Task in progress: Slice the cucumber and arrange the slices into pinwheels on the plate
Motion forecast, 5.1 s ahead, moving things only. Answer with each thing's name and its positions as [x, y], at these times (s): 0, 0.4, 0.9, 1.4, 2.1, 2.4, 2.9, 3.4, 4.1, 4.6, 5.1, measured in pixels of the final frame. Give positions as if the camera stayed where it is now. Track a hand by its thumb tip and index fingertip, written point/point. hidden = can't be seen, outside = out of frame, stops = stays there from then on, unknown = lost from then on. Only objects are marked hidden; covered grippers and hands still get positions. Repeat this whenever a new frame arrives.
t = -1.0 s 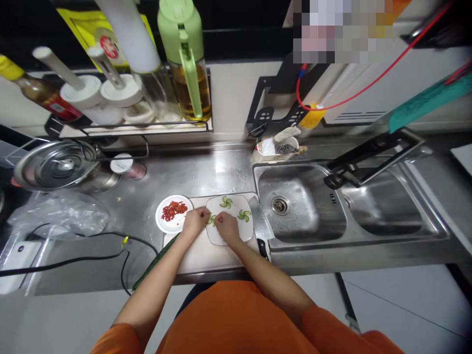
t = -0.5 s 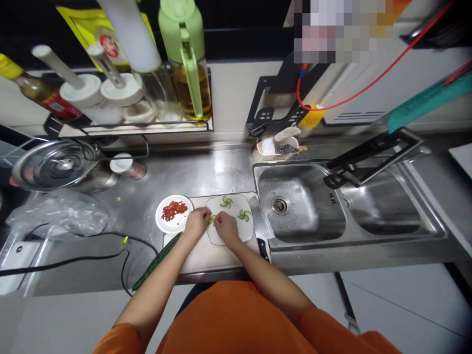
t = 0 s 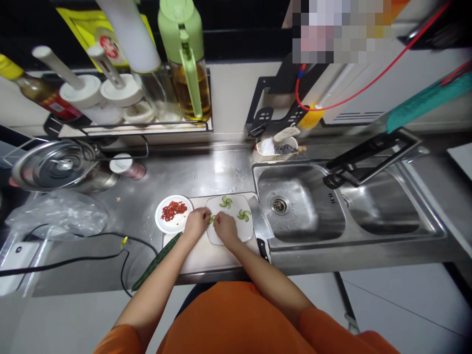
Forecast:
left hand: [207, 216]/[211, 217] [208, 215]/[211, 216] [207, 215]/[210, 216] [207, 214]/[209, 217] [189, 216]/[192, 215] [166, 224]/[166, 222] [172, 217]/[170, 217] [172, 218]/[172, 218] [203, 222]/[203, 222] [210, 220]/[211, 222] [210, 220]/[211, 222]
right hand: [218, 219]/[216, 221] [218, 219]/[215, 221] [217, 219]/[214, 219] [217, 219]/[213, 219] [228, 222]/[223, 222] [242, 231]/[238, 231] [243, 234]/[239, 235] [242, 233]/[238, 234] [229, 226]/[226, 227] [220, 223]/[213, 218] [217, 221]/[211, 218]

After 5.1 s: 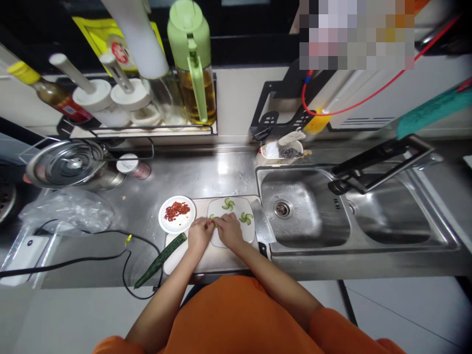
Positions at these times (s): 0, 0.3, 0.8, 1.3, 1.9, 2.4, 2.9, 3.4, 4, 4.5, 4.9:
small red chili piece: hidden hidden hidden hidden hidden [212, 211] [230, 204] stops
left hand: [211, 222]/[212, 224] [212, 223]/[212, 224] [210, 224]/[211, 224] [190, 218]/[191, 218] [179, 217]/[180, 218] [208, 213]/[210, 212] [227, 206]/[228, 205] [227, 206]/[228, 205] [226, 206]/[229, 204] [226, 206]/[228, 204] [218, 209]/[219, 206]
right hand: [219, 223]/[213, 220] [219, 224]/[213, 221] [220, 224]/[213, 220] [223, 225]/[217, 221] [224, 227]/[219, 225] [233, 218]/[229, 216] [234, 205]/[232, 205] [233, 204]/[231, 205] [233, 204]/[231, 205] [235, 205]/[233, 205] [235, 208]/[233, 209]

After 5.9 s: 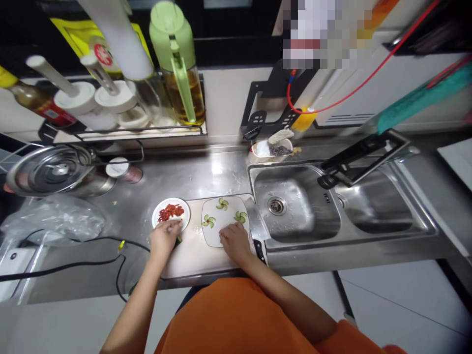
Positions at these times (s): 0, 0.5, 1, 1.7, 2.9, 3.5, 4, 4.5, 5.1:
small red chili piece: [181, 222] [233, 226] [240, 218] stops
small red chili piece: hidden hidden hidden hidden hidden hidden hidden [216, 235] [225, 239]
left hand: [179, 223]/[180, 222] [229, 226]/[234, 225] [237, 219]/[241, 219] [238, 217]/[240, 216] [238, 218]/[239, 216] [175, 220]/[176, 220] [171, 218]/[171, 220] [212, 238]/[213, 239] [225, 240]/[224, 242]
right hand: [222, 234]/[220, 235] [238, 227]/[235, 228] [243, 221]/[242, 221] [244, 219]/[242, 219] [246, 220]/[244, 220] [224, 233]/[224, 236] [224, 234]/[224, 237] [233, 232]/[230, 232] [231, 237]/[230, 239]

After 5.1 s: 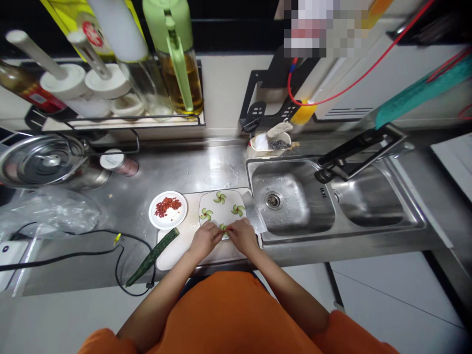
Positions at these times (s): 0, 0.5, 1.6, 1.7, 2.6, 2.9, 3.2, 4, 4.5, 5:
left hand: [222, 233]/[221, 235] [222, 232]/[221, 234] [222, 232]/[221, 233] [221, 232]/[221, 233] [222, 231]/[221, 233] [222, 231]/[221, 232] [222, 231]/[222, 233] [215, 230]/[215, 231] [199, 228]/[195, 220] [208, 229]/[206, 223]
right hand: [229, 230]/[227, 231] [227, 230]/[227, 232] [229, 229]/[228, 231] [228, 230]/[228, 232] [228, 229]/[228, 231] [228, 228]/[227, 230] [228, 229]/[227, 231] [229, 230]/[228, 231] [250, 226]/[246, 218] [250, 224]/[243, 219]

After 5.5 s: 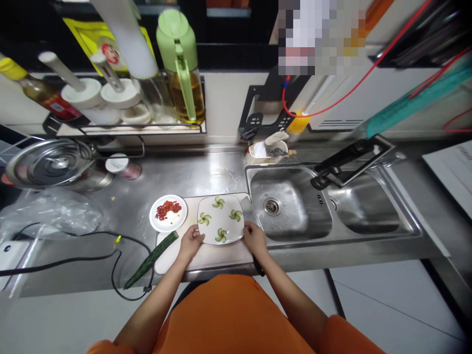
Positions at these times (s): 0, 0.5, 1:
right hand: [247, 228]/[241, 225] [243, 224]/[241, 221] [234, 225]/[234, 217]

